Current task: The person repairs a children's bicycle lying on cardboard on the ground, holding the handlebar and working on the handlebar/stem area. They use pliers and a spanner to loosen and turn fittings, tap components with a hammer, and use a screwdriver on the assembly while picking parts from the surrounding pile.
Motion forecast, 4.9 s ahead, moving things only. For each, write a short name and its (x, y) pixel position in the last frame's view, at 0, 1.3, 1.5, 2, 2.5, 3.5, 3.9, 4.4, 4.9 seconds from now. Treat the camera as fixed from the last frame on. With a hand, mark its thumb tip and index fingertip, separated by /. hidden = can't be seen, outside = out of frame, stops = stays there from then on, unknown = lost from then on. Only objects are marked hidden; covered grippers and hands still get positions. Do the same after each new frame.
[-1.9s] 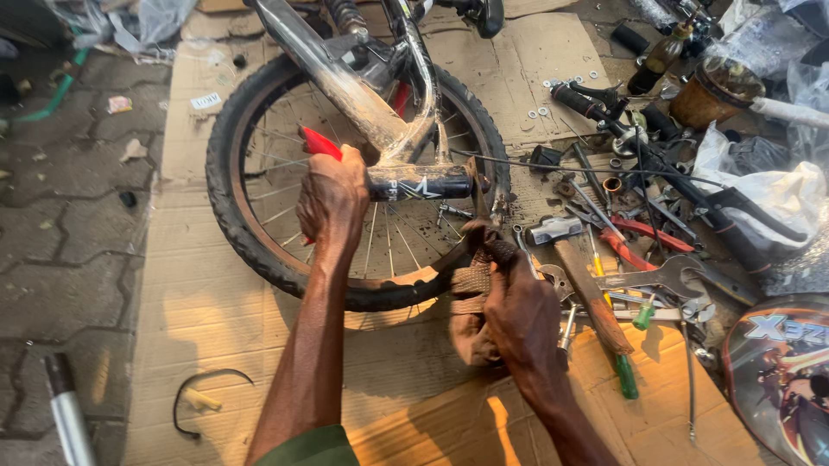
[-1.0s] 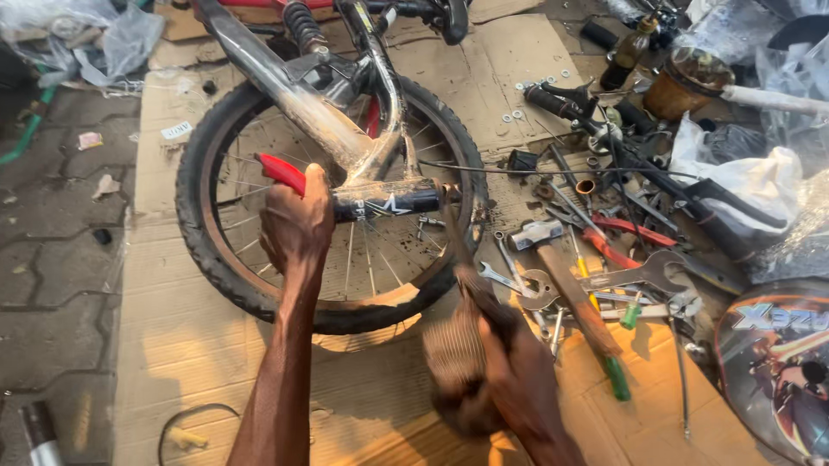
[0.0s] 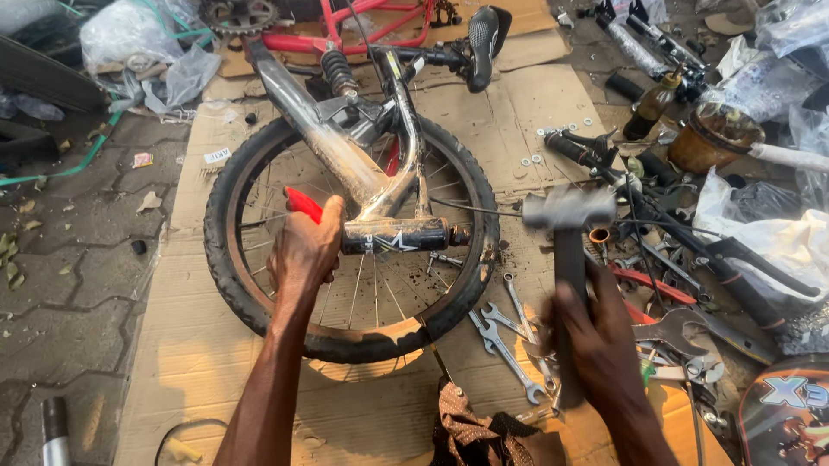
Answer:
hammer with steel head: (569, 259) (720, 239) (565, 199) (747, 271) (500, 308) (534, 331) stops
red bicycle fork: (307, 207) (300, 201) (301, 199) (302, 210) (294, 204) stops
short rusty metal tube piece: (459, 236) (459, 236) (459, 236) (459, 236) (459, 236) (437, 250) (435, 243) (434, 252) (433, 253)
left hand: (335, 198)/(335, 247) (325, 192)/(328, 240) (325, 194)/(328, 243) (329, 201)/(330, 251) (319, 193)/(321, 245) stops
right hand: (569, 294)/(570, 269) (680, 200)/(699, 162) (528, 253)/(538, 216) (699, 216)/(698, 205) (509, 320)/(509, 306) (462, 263)/(443, 244) (452, 255)/(444, 244) (441, 260)/(448, 255) (445, 257)/(455, 258)

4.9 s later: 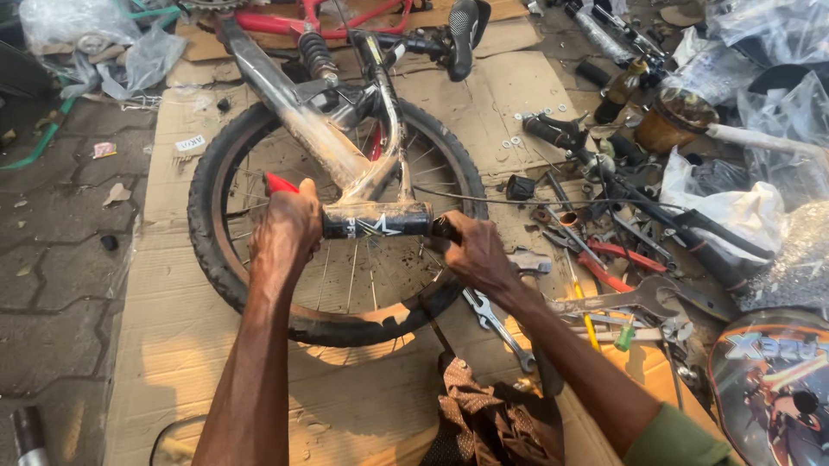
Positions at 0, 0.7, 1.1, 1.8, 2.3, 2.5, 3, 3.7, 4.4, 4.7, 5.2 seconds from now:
hammer with steel head: (531, 282) (531, 282) (531, 282) (531, 282) (576, 266) (584, 259) stops
silver groove-joint pliers: (622, 300) (622, 300) (622, 300) (622, 300) (622, 300) (622, 300) (622, 300) (707, 321) (553, 246) (543, 249) (530, 258)
red bicycle fork: (284, 186) (283, 186) (283, 185) (278, 184) (275, 182) (275, 182) (283, 186) (289, 185) (303, 220) stops
short rusty metal tube piece: (442, 228) (441, 231) (442, 237) (578, 228) hidden hidden hidden hidden hidden hidden hidden
left hand: (308, 180)/(313, 228) (304, 180)/(315, 229) (304, 180)/(317, 223) (303, 180)/(308, 229) (302, 179)/(304, 223) (302, 180)/(304, 223) (302, 177)/(303, 217) (301, 158)/(269, 178) (509, 294)/(511, 285) (510, 293)/(505, 276) (481, 294)/(474, 277)
right hand: (436, 240)/(445, 240) (445, 248)/(448, 235) (445, 250)/(445, 247) (538, 273)/(557, 243) (595, 293)/(597, 261) (589, 309)/(588, 303) (563, 343)/(581, 337) (701, 288)/(682, 290) (688, 334)/(641, 291) (562, 323)/(557, 290) (562, 312)/(555, 319)

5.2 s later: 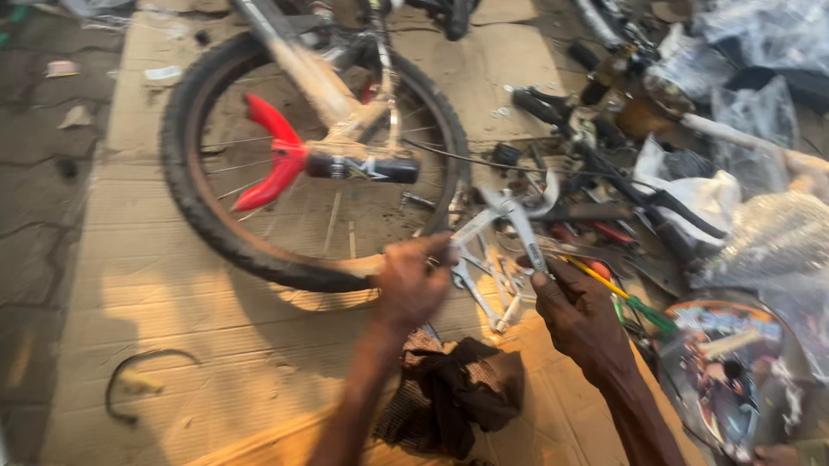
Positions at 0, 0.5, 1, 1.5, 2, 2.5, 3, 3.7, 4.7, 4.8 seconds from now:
brown rag wrapped around a saw blade: (453, 392) (453, 392) (518, 298) (537, 251) stops
silver groove-joint pliers: (509, 220) (537, 289) (561, 270) (485, 275) (434, 220) (432, 215) (433, 219) stops
red bicycle fork: (288, 155) (288, 155) (288, 155) (271, 122) (268, 125) (266, 115) (270, 113) (282, 159) stops
left hand: (459, 251)/(453, 235) (385, 230)/(389, 232) (314, 205)/(298, 198) (295, 109)/(258, 133) (291, 120)/(276, 133) (286, 118)/(279, 118) (288, 112)/(287, 129) (184, 102)/(208, 118) (273, 109)/(261, 106) (275, 119)/(268, 131)
right hand: (533, 273)/(525, 281) (512, 346)/(511, 326) (539, 293)/(544, 279) (482, 302)/(478, 298) (435, 245)/(432, 226) (430, 236)/(420, 232) (418, 245)/(416, 258) stops

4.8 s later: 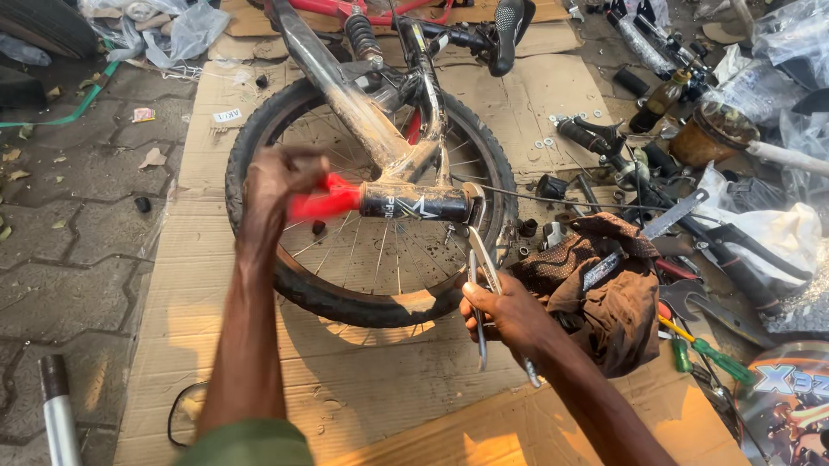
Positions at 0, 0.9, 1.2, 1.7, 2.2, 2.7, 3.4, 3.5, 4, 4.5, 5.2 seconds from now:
silver groove-joint pliers: (479, 256) (484, 251) (487, 250) (475, 260) (479, 256) (530, 272) (513, 295) stops
red bicycle fork: (337, 197) (340, 196) (340, 194) (335, 175) (339, 195) (340, 194) (343, 182) (343, 179) (333, 174) (323, 168) (323, 169)
left hand: (328, 158)/(321, 168) (322, 167)/(320, 129) (285, 144)/(307, 131) (320, 166)/(326, 169) (330, 145)/(290, 150) (337, 169)/(322, 184) (350, 185)/(342, 178) (352, 185)/(342, 180) (343, 180)/(331, 177) (331, 170)/(326, 191) (333, 179)/(334, 182)
right hand: (466, 284)/(467, 294) (476, 279)/(464, 284) (481, 276)/(471, 283) (467, 288)/(465, 288) (467, 283)/(466, 288) (516, 302)/(526, 295) (483, 208)/(477, 198) (486, 206)/(492, 185) (470, 210)/(470, 198) (457, 205)/(453, 202) (463, 203)/(461, 205)

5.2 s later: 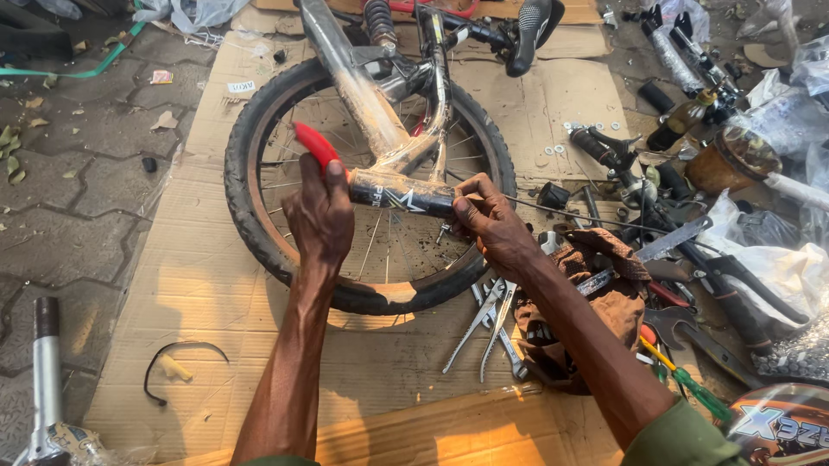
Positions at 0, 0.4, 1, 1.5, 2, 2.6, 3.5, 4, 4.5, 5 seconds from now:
silver groove-joint pliers: (497, 302) (497, 302) (522, 308) (490, 277) (464, 254) (463, 252) (461, 253) (470, 257) (468, 253) (472, 241)
red bicycle fork: (321, 150) (323, 147) (331, 180) (331, 180) (331, 180) (331, 180) (329, 160) (334, 153) (327, 183) (325, 183)
left hand: (329, 162)/(332, 165) (334, 154)/(327, 159) (461, 242)/(464, 179) (445, 226)/(453, 187) (443, 225)/(452, 188) (441, 225)/(454, 187) (337, 168)/(340, 188) (340, 171)/(332, 194) (285, 194)/(263, 189) (339, 192)/(327, 152)
right hand: (458, 201)/(457, 202) (483, 208)/(473, 219) (522, 333)/(516, 319) (482, 306)/(469, 309) (461, 269)/(451, 270) (465, 264)/(453, 266) (454, 273)/(452, 288) (464, 278)/(457, 278) (460, 273)/(457, 283) (474, 262)/(464, 274)

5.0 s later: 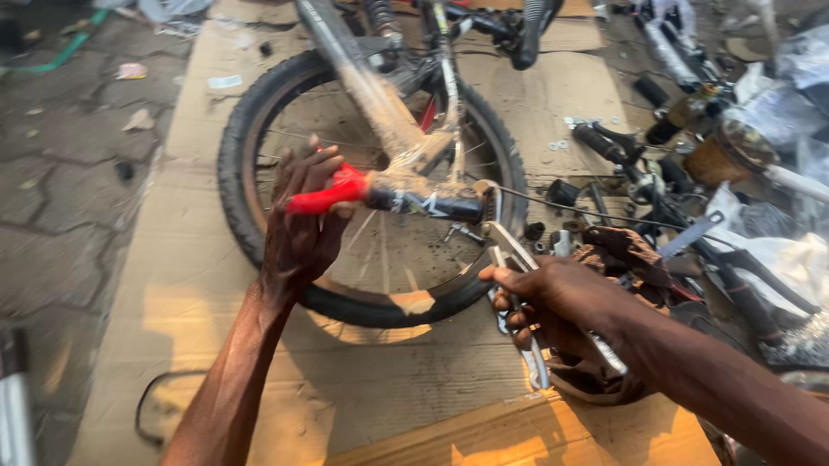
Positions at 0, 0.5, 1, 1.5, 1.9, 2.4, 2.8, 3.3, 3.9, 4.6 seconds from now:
silver groove-joint pliers: (508, 249) (507, 255) (496, 259) (495, 255) (514, 244) (501, 263) (493, 256) (513, 245) (512, 256) (504, 292)
red bicycle fork: (342, 189) (333, 178) (335, 152) (341, 189) (345, 189) (349, 191) (343, 185) (346, 190) (335, 186) (340, 190)
left hand: (354, 198)/(336, 154) (355, 156)/(354, 183) (353, 166)/(343, 200) (336, 166)/(330, 188) (366, 230)/(341, 153) (363, 154)/(345, 164) (347, 127)/(333, 179) (365, 211)/(352, 158) (360, 166)/(344, 194) (365, 143)/(349, 182)
right hand: (498, 268)/(484, 280) (495, 282)/(487, 285) (482, 282)/(490, 291) (481, 282)/(477, 280) (507, 271)/(487, 280) (476, 292)/(477, 290) (477, 282)/(476, 281) (503, 270)/(487, 280) (497, 281)/(496, 291) (500, 313)/(490, 323)

